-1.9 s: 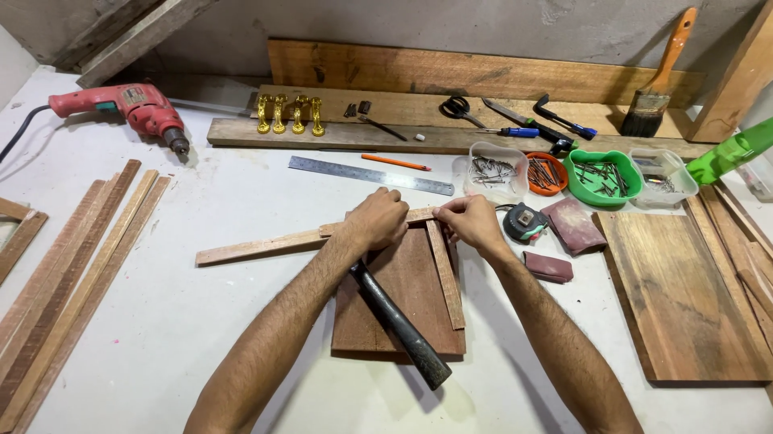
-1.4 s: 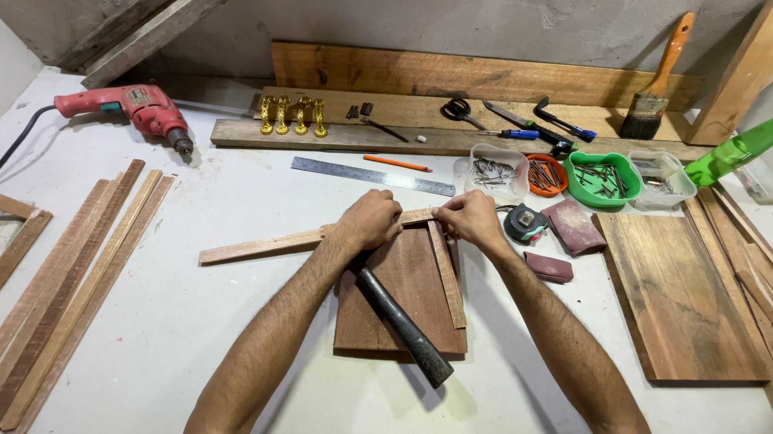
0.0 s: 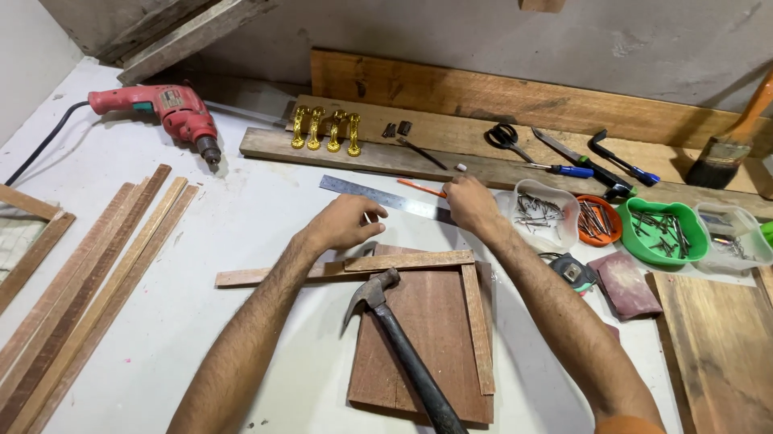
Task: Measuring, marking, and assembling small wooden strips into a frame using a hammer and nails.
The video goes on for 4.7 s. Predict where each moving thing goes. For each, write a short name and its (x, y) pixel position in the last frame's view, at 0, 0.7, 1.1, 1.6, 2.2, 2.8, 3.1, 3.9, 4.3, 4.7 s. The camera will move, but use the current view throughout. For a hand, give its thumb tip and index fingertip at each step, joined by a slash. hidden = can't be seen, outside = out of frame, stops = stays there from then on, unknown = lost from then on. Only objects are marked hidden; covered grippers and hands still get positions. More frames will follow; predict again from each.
orange pencil: (429, 190) (361, 213) (358, 223) (338, 245) (333, 246) (406, 256) (425, 233) (317, 213) (343, 198) (353, 200)
short wooden strip: (408, 260) (428, 259) (428, 258) (427, 254) (427, 255) (386, 258) (409, 230) (303, 213) (286, 207) (289, 206)
left hand: (383, 227)/(383, 217) (350, 276)/(345, 262) (349, 275)/(344, 261) (349, 268)/(342, 265) (346, 269)/(345, 264) (342, 280)/(343, 246) (333, 272)/(332, 245) (299, 200)/(306, 209) (287, 204)/(290, 204) (288, 208)/(288, 194)
right hand: (459, 198)/(451, 195) (355, 241)/(355, 233) (353, 248)/(354, 237) (345, 257)/(347, 254) (344, 261)/(343, 254) (414, 267)/(407, 253) (429, 246)/(427, 232) (316, 223)/(321, 214) (346, 204)/(346, 200) (353, 207)/(357, 205)

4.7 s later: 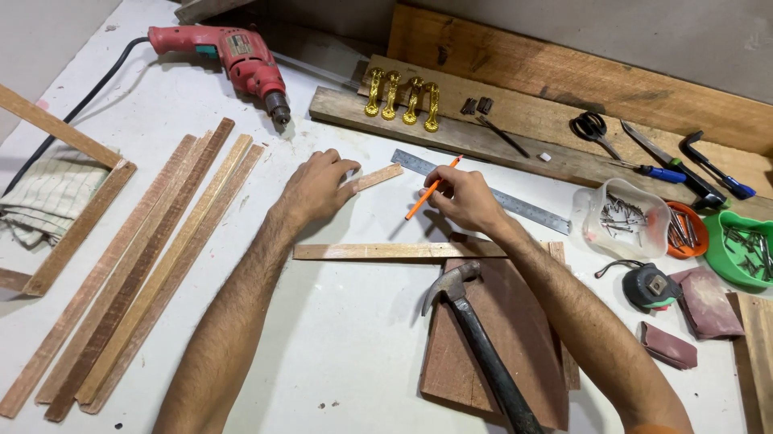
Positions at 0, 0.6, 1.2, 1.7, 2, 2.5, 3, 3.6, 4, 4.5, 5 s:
orange pencil: (432, 188) (493, 194) (489, 194) (530, 201) (555, 212) (562, 218) (586, 238) (576, 322) (587, 315) (528, 232) (376, 169)
steel ruler: (489, 194) (474, 190) (474, 194) (513, 197) (535, 211) (547, 219) (565, 232) (555, 316) (576, 311) (534, 243) (368, 171)
short wooden strip: (355, 184) (328, 190) stops
L-shaped wooden frame piece: (423, 251) (423, 250) (422, 252) (438, 253) (452, 253) (462, 254) (469, 246) (479, 249) (481, 251) (438, 256) (438, 256)
left hand: (358, 189)/(356, 172) (410, 243)/(411, 231) (407, 256)/(406, 241) (424, 255)/(421, 252) (440, 256)/(437, 253) (455, 255)/(449, 249) (464, 248)/(464, 239) (466, 253)/(466, 242) (465, 263)/(464, 247) (393, 205)/(398, 182) (277, 196)/(276, 189)
right hand: (427, 193)/(429, 191) (478, 202)/(492, 193) (487, 205)/(484, 198) (515, 206)/(512, 185) (535, 219)/(533, 196) (543, 223)/(544, 204) (570, 235)/(573, 220) (554, 327)/(559, 303) (570, 321)/(578, 292) (515, 247)/(516, 219) (374, 180)/(354, 163)

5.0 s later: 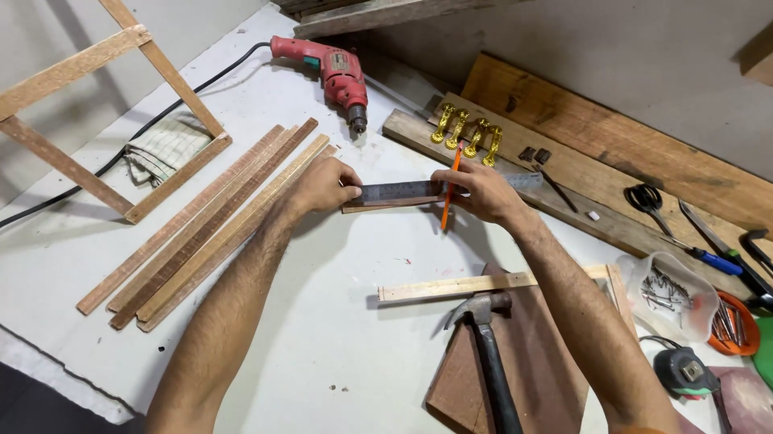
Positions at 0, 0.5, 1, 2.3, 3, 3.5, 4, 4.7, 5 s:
orange pencil: (451, 189) (436, 184) (477, 181) (681, 266) (696, 342) (677, 350) (668, 348) stops
steel ruler: (444, 188) (428, 185) (449, 183) (636, 235) (638, 302) (629, 322) (607, 314) stops
L-shaped wooden frame piece: (493, 282) (493, 282) (493, 282) (524, 280) (505, 278) (511, 284) (496, 273) stops
left hand: (358, 192)/(359, 186) (346, 192)/(347, 188) (348, 191)/(348, 186) (560, 290)/(554, 257) (541, 304)/(544, 287) (539, 255)/(533, 246) (498, 258)/(500, 251) (494, 265)/(493, 259) (494, 265)/(493, 261)
right hand: (446, 198)/(433, 179) (433, 195)/(418, 178) (473, 198)/(464, 174) (653, 262)/(666, 240) (666, 339)/(675, 315) (649, 350)/(656, 327) (641, 347)/(643, 326) (641, 346)/(646, 322) (644, 348)/(649, 323)

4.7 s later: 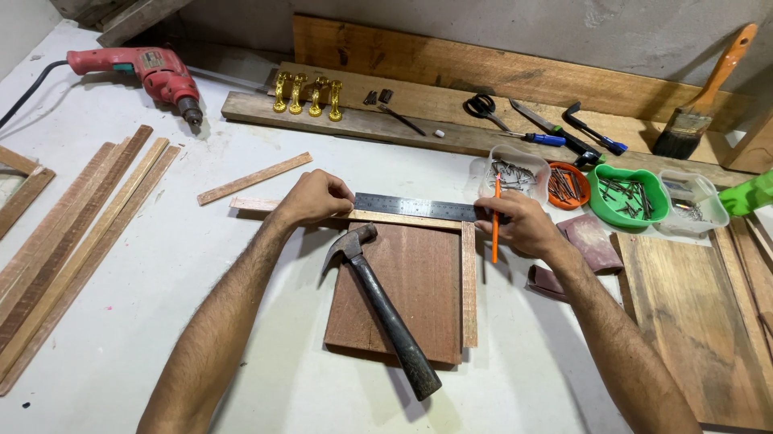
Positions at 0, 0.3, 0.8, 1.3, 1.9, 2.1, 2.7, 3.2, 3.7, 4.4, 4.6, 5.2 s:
orange pencil: (496, 218) (497, 219) (494, 217) (462, 187) (391, 178) (387, 177) (385, 183) (387, 184) (406, 218) (457, 308) (514, 324) (520, 292)
steel ruler: (453, 212) (454, 212) (454, 212) (430, 185) (410, 173) stops
L-shaped wooden frame piece: (353, 215) (355, 215) (355, 216) (351, 216) (352, 213) (350, 211) (349, 213) (350, 214) (352, 209) (349, 212) (357, 219) (352, 232)
black-handled claw hammer: (384, 307) (384, 307) (384, 307) (384, 307) (384, 307) (384, 307) (384, 307) (384, 307) (384, 307) (459, 307) (510, 328) (523, 314)
left hand: (349, 207)/(349, 203) (350, 207)/(350, 205) (350, 208)/(349, 205) (343, 207)/(337, 196) (345, 205)/(331, 198) (348, 202)/(332, 199) (346, 204)/(334, 200) (344, 205)/(335, 202) (345, 203)/(337, 200) (341, 205)/(332, 206) (348, 214)/(340, 216) (345, 227)/(336, 228)
right hand: (478, 226)/(477, 206) (480, 226)/(478, 205) (479, 228)/(478, 206) (446, 196)/(447, 180) (364, 196)/(362, 196) (362, 190)/(362, 196) (361, 197)/(361, 200) (363, 200)/(363, 202) (378, 212)/(378, 213) (433, 306)/(451, 294) (490, 320)/(510, 313) (497, 286)/(516, 276)

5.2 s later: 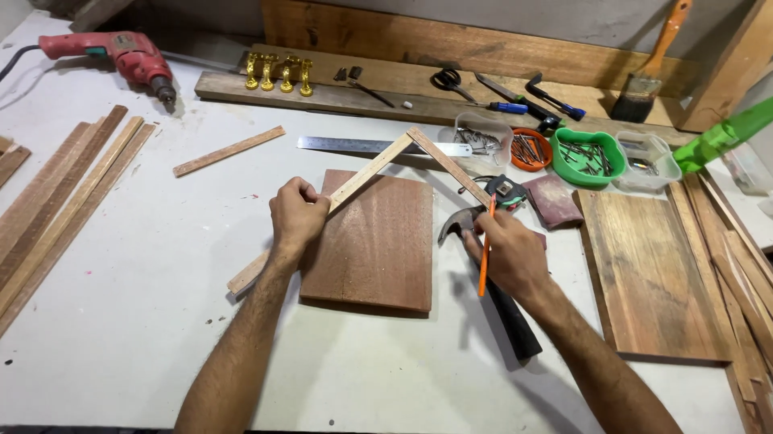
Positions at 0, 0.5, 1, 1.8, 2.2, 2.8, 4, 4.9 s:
orange pencil: (487, 246) (376, 140) (375, 128) (421, 225) (413, 239) (406, 251) (413, 242) (365, 219)
steel ruler: (382, 146) (363, 146) (359, 129) (406, 220) (403, 231) (402, 235) (410, 243) (365, 202)
L-shaped wooden frame piece: (331, 203) (297, 200) (288, 195) (340, 194) (339, 200) (342, 198) (346, 200) (343, 214)
left hand: (323, 199)/(315, 200) (288, 196)/(277, 198) (282, 191)/(272, 192) (335, 189)/(339, 184) (333, 192)/(340, 188) (339, 192)/(344, 188) (345, 189)/(342, 184) (351, 198)/(345, 191)
right hand: (466, 242)/(482, 231) (358, 130)/(362, 122) (354, 126)/(358, 127) (395, 218)/(398, 205) (392, 226)/(397, 216) (386, 239)/(394, 219) (388, 236)/(396, 215) (346, 211)/(343, 201)

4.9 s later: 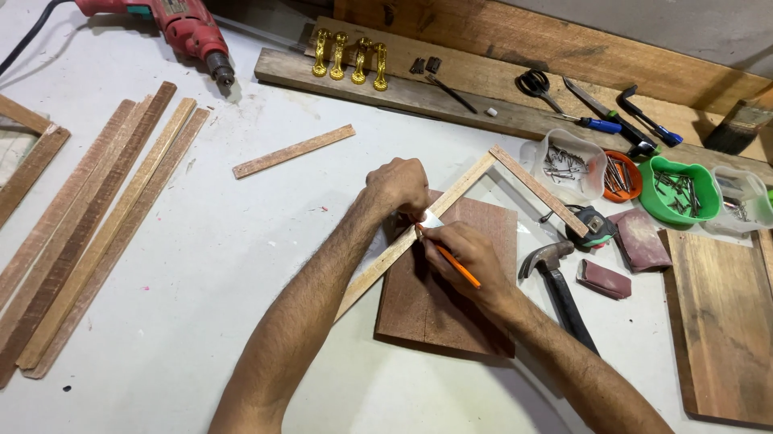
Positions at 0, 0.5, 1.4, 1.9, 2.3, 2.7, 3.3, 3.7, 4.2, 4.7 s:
orange pencil: (449, 258) (453, 257) (458, 250) (457, 247) (460, 253) (461, 254) (455, 254) (489, 266) (520, 288) (543, 292)
steel ruler: (432, 222) (433, 221) (430, 221) (430, 220) (430, 222) (430, 221) (428, 221) (486, 286) (498, 294) (518, 289)
left hand: (422, 220)/(415, 210) (423, 221)/(416, 210) (421, 222)/(415, 211) (421, 224)/(415, 212) (421, 224)/(413, 212) (420, 223)/(413, 213) (421, 224)/(413, 213) (422, 220)/(415, 214) (410, 251)/(403, 228) (412, 239)/(408, 216)
right hand: (427, 246)/(424, 233) (428, 247)/(425, 232) (428, 243)/(428, 237) (428, 241)/(427, 238) (431, 245)/(428, 239) (430, 243)/(430, 236) (428, 245)/(426, 235) (459, 263)/(461, 255) (488, 297)/(507, 283) (516, 299)/(522, 281)

